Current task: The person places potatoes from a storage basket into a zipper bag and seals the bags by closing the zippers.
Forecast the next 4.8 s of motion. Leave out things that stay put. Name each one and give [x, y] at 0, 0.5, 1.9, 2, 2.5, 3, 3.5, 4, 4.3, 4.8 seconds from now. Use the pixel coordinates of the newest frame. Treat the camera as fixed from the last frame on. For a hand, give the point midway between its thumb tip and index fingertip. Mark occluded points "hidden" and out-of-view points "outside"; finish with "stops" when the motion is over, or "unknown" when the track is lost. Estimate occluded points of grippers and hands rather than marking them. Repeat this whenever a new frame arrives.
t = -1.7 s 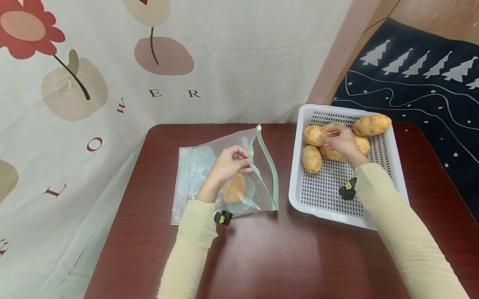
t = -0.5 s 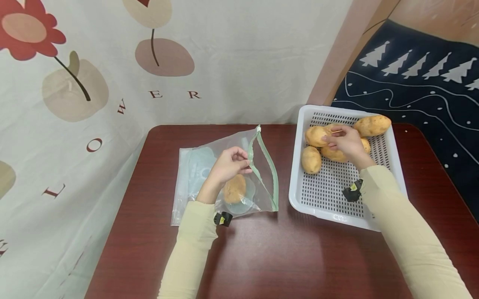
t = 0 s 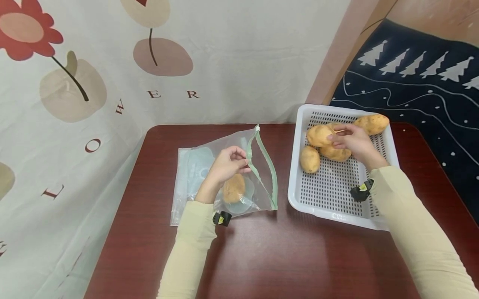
plump yellow potato: [320, 136] [323, 134] [300, 136] [298, 137] [286, 142] [273, 146] [266, 150] [261, 153] [258, 153] [254, 154]
right hand: [326, 132] [329, 131] [308, 131] [306, 132] [292, 135] [279, 139] [270, 144] [263, 147] [260, 147] [254, 149]

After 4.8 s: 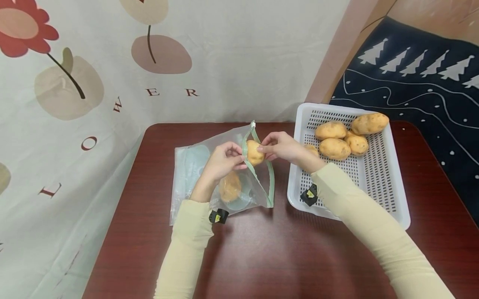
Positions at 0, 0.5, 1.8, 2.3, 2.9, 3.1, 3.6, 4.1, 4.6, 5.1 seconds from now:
plump yellow potato: [253, 153] [250, 170] stops
right hand: [253, 148] [254, 147] [276, 137] [292, 132] [309, 134] [312, 137] [317, 146] [314, 149] [312, 150] [311, 151]

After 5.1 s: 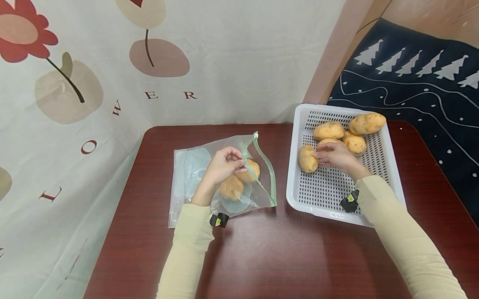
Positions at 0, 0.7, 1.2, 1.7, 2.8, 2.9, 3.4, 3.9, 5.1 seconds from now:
oblong yellow potato: [308, 159] [307, 160] [307, 160] [307, 160] [308, 160] [309, 160] [312, 158] [315, 151] [310, 136]
right hand: [309, 152] [307, 152] [307, 154] [307, 154] [308, 155] [308, 155] [312, 153] [316, 146] [311, 131]

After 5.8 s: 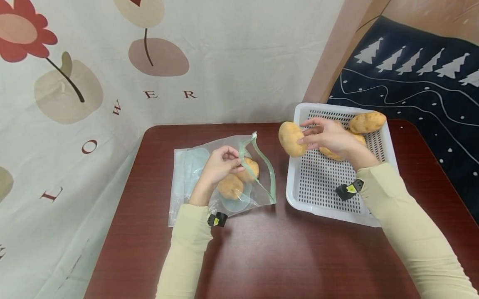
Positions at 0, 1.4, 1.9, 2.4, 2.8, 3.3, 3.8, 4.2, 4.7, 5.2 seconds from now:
oblong yellow potato: [293, 139] [261, 158] [255, 162] [253, 163] [252, 164] [251, 165] [250, 166] [246, 167] [242, 168] [242, 169]
right hand: [294, 134] [259, 151] [253, 157] [251, 159] [250, 160] [248, 160] stops

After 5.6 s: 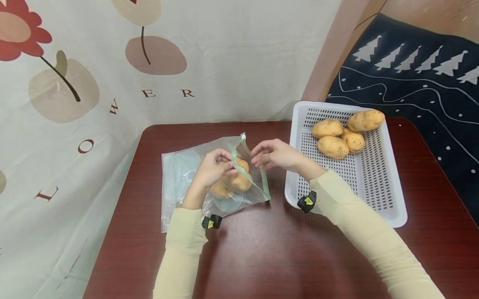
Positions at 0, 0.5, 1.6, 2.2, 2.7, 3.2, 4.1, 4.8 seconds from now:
right hand: [249, 158] [257, 148] [284, 137] [303, 134] [319, 134] [335, 135] [345, 142] [341, 147]

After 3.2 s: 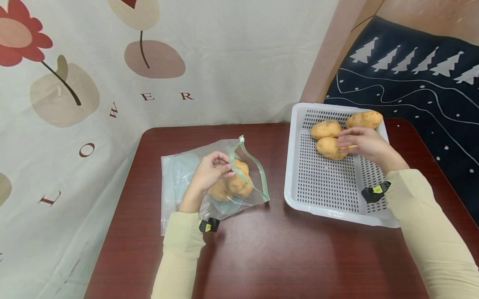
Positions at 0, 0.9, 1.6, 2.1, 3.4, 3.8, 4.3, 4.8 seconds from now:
oval speckled yellow potato: [332, 148] [332, 148] [328, 149] [325, 152] [321, 171] [321, 169] [323, 167] [325, 162]
right hand: [333, 136] [344, 143] [340, 148] [336, 151] [324, 166] [323, 164] [325, 163] [327, 157]

